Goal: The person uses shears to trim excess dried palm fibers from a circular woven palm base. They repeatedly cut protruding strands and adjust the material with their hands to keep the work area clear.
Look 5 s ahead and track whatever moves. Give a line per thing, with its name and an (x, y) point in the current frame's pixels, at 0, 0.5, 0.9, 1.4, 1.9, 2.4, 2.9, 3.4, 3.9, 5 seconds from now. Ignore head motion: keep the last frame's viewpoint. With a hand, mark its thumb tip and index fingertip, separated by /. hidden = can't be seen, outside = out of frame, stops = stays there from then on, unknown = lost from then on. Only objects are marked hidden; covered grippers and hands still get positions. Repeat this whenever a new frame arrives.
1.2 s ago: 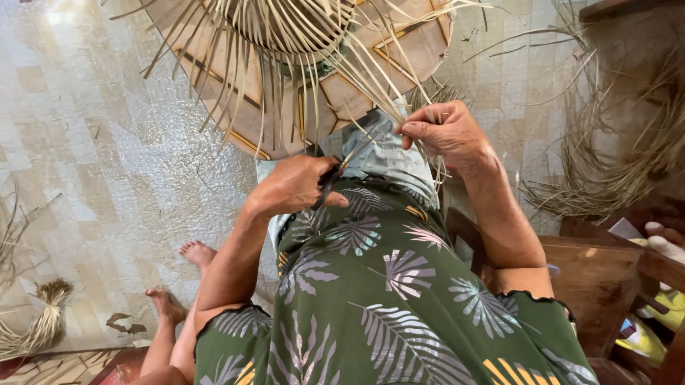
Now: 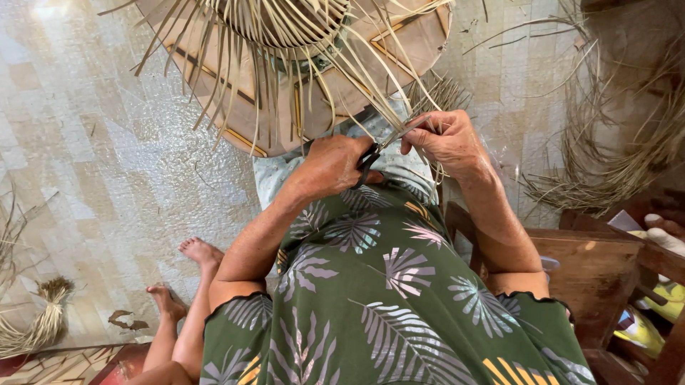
black and yellow shears: (374, 152) (377, 157) (380, 147) (373, 151) (338, 196) (282, 169) (279, 161) (284, 157) (291, 157) (348, 168)
bunch of palm fiber trimmings: (420, 130) (420, 126) (420, 128) (428, 130) (557, 120) (400, 35) (378, 46) (386, 66) (408, 98) (437, 130)
left hand: (386, 184)/(363, 161) (390, 185)/(373, 160) (388, 175)/(373, 154) (384, 179)/(368, 165) (348, 230)/(347, 216) (305, 212)/(306, 193) (310, 199)/(302, 181) (313, 196)/(306, 180) (316, 194)/(315, 177) (364, 198)/(353, 182)
right hand: (404, 133)/(406, 134) (403, 128)/(405, 127) (403, 133)/(407, 140) (413, 127)/(411, 134) (611, 26)/(601, 52) (366, 9)/(360, 17) (341, 64)/(350, 55) (351, 21)/(366, 50) (374, 79)/(380, 80) (412, 123)/(413, 126)

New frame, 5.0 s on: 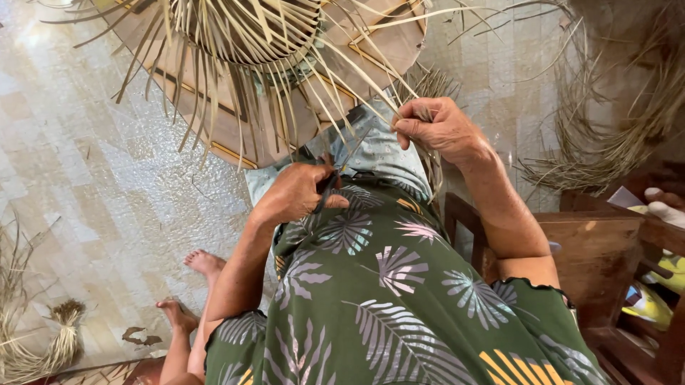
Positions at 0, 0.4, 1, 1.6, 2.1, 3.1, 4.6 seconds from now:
black and yellow shears: (334, 175) (340, 177) (340, 175) (357, 158) (360, 157) (360, 147) (299, 205)
bunch of palm fiber trimmings: (417, 130) (436, 139) (448, 138) (426, 149) (428, 147) (423, 151) (361, 8)
left hand: (352, 204)/(341, 188) (353, 203)/(340, 186) (354, 204)/(334, 187) (369, 189)/(350, 163) (356, 180)/(355, 152) (345, 172)/(340, 160) (309, 253)/(316, 232)
right hand: (392, 126)/(394, 129) (407, 136)/(409, 134) (413, 132)/(419, 134) (396, 146)/(401, 155) (394, 145)/(398, 147) (388, 151)/(396, 159) (331, 10)/(323, 17)

